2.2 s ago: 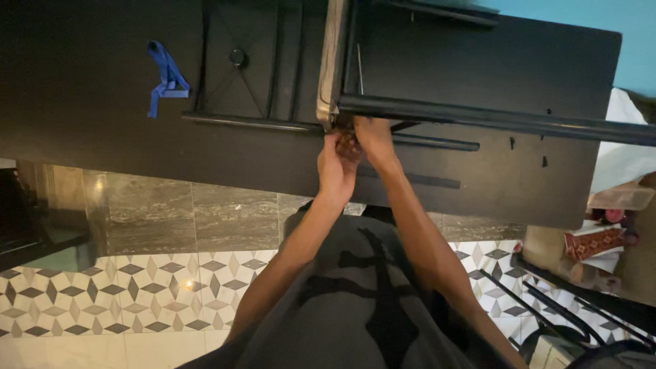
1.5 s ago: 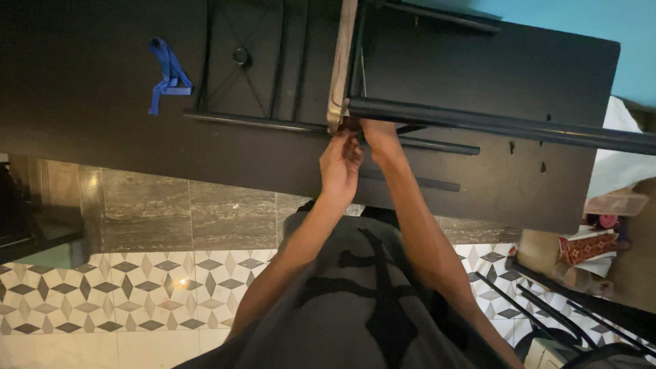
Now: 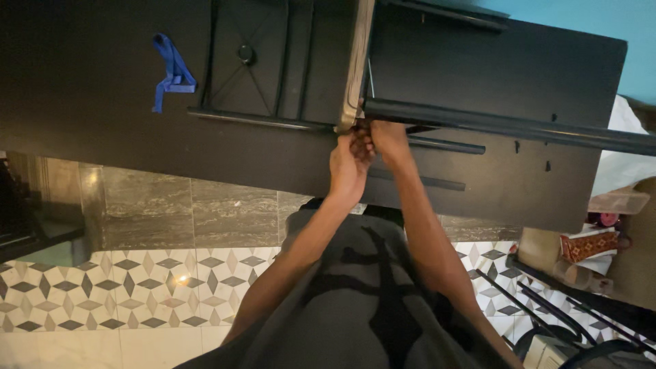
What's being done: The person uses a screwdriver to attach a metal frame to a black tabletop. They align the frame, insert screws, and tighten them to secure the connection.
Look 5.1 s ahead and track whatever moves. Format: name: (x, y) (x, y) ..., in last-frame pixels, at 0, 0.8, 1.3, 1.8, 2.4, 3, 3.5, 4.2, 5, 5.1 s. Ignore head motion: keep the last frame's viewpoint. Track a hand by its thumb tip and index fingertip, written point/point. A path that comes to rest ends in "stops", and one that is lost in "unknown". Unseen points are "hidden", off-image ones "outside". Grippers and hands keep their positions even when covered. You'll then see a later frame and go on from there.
teal and black T-handle screwdriver: (372, 94) (370, 192) (366, 197) (364, 196) (360, 196) (357, 197) (358, 197) (347, 194) (356, 197) (358, 197)
left hand: (350, 132)/(363, 135) (360, 156)/(367, 152) (360, 153)/(369, 150) (363, 152)/(371, 150) (362, 148)/(370, 147) (364, 152)/(370, 149) (363, 153)/(366, 149) (352, 203)/(359, 206) (361, 203)/(364, 217) (360, 202)/(363, 216)
right hand: (371, 110)/(363, 121) (372, 212)/(371, 197) (366, 213)/(366, 195) (370, 213)/(367, 199) (354, 227)/(372, 224) (347, 234)/(351, 221) (361, 235)/(384, 221) (355, 238)/(363, 217) (378, 103)/(373, 104) (387, 102)/(385, 94)

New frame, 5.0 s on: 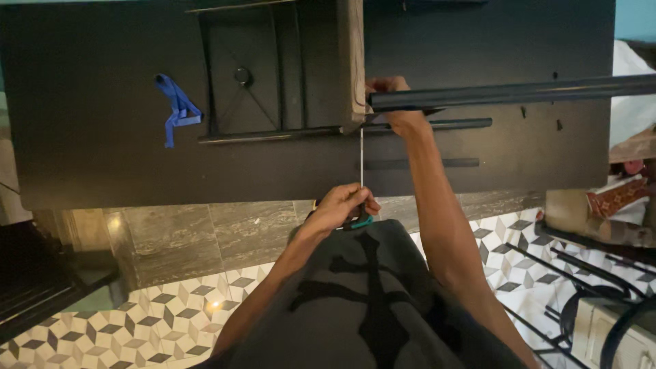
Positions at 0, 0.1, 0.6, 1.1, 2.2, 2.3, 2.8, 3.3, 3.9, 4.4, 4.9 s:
left hand: (368, 188)/(374, 202) (367, 188)/(373, 202) (369, 184)/(377, 197) (368, 180)/(373, 195) (357, 176)/(366, 193) (357, 176)/(366, 194) (352, 173)/(367, 188) stops
right hand: (367, 90)/(363, 91) (376, 87)/(373, 80) (365, 86)/(367, 80) (366, 90)/(366, 88) (359, 93)/(355, 86) (362, 94)/(360, 87) (363, 97)/(358, 93) (367, 100)/(362, 90) (363, 97)/(362, 91) (367, 106)/(362, 86) (364, 105)/(364, 88)

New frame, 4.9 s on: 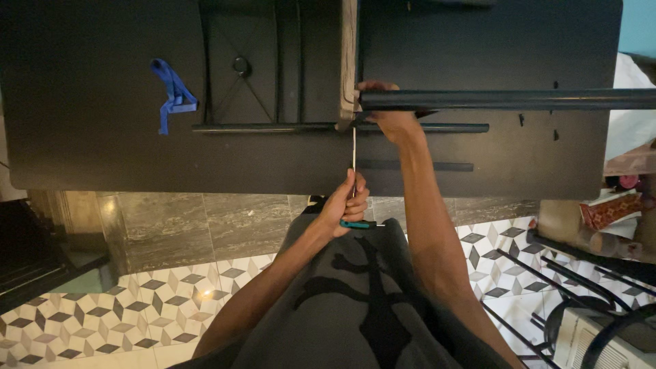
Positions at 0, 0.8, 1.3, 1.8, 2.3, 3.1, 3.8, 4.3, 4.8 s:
teal and black T-handle screwdriver: (354, 184) (358, 187) (353, 197) (360, 188) (363, 186) (365, 177) (363, 174) (356, 179) (348, 179)
left hand: (346, 171)/(360, 190) (354, 176)/(365, 196) (373, 250)/(354, 190) (355, 209)/(358, 210) (346, 202)/(366, 210) (382, 221)/(362, 205) (375, 206)/(357, 200) (351, 212)/(347, 202) (349, 211)/(342, 203)
right hand: (365, 105)/(366, 87) (364, 229)/(379, 226) (362, 244)/(364, 235) (382, 92)/(369, 98) (380, 90)/(369, 88) (375, 80)/(368, 81) (379, 85)/(377, 75) (367, 85)/(368, 77) (351, 85)/(356, 86)

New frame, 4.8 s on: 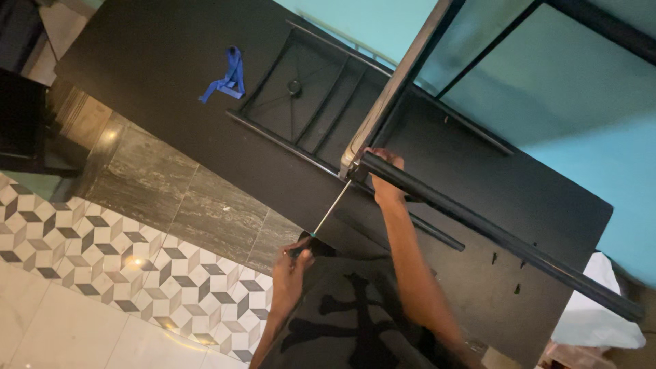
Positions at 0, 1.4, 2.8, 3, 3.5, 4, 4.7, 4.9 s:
left hand: (305, 250)/(304, 240) (294, 248)/(301, 247) (300, 249)/(295, 239) (294, 249)/(299, 239) (303, 248)/(308, 242) (310, 265)/(299, 236) (303, 252)/(313, 256) (301, 250)/(312, 256)
right hand: (367, 154)/(370, 156) (377, 158)/(373, 159) (376, 158)/(376, 153) (376, 156)/(377, 152) (377, 154)/(379, 150) (376, 154)/(379, 152) (377, 153)/(379, 150) (380, 161)/(382, 157)

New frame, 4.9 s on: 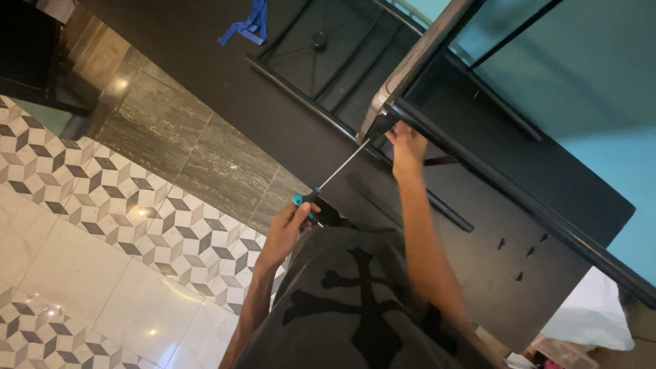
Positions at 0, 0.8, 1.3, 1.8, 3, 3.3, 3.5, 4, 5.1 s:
teal and black T-handle screwdriver: (327, 182) (316, 189) (390, 212) (490, 233) (476, 222) (423, 202) (392, 208) (357, 174) (363, 183)
long dark bolt: hidden (368, 156) (442, 211) (548, 259) (525, 258) stops
left hand: (305, 205)/(316, 213) (291, 212)/(301, 216) (366, 209)/(364, 213) (470, 226)/(456, 226) (450, 233)/(440, 218) (403, 212)/(400, 209) (372, 197)/(384, 191) (340, 157)/(348, 154) (344, 161)/(357, 161)
right hand: (398, 123)/(400, 120) (373, 160)/(365, 160) (440, 214)/(441, 214) (547, 262)/(545, 260) (503, 224)/(494, 222) (471, 173)/(458, 172) (453, 145)/(440, 145) (418, 106)/(408, 113) (416, 98)/(413, 104)

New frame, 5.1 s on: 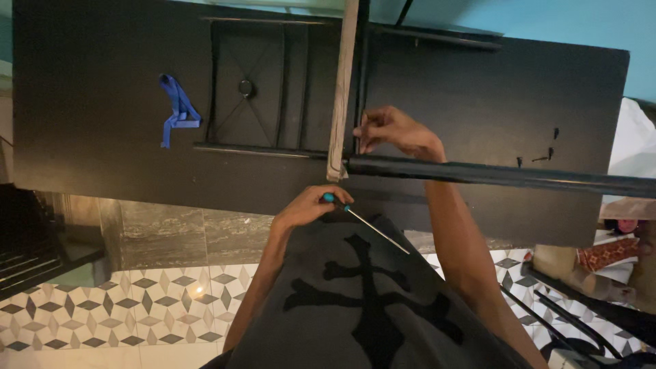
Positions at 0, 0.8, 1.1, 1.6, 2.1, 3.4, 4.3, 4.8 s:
teal and black T-handle screwdriver: (360, 218) (368, 216) (381, 220) (386, 205) (390, 188) hidden (395, 165) (395, 168)
left hand: (333, 209)/(343, 204) (348, 207)/(354, 206) (363, 218)/(368, 215) (365, 219)/(370, 205) (369, 171)/(373, 172) (372, 166)/(375, 162) (353, 168)/(341, 168) (354, 163)/(346, 164)
right hand: (359, 133)/(360, 135) (436, 148)/(431, 146) (384, 232)/(378, 213) (386, 221)/(386, 218) (403, 200)/(413, 185) (427, 176)/(419, 180) (417, 160)/(418, 169) (417, 167)/(420, 179)

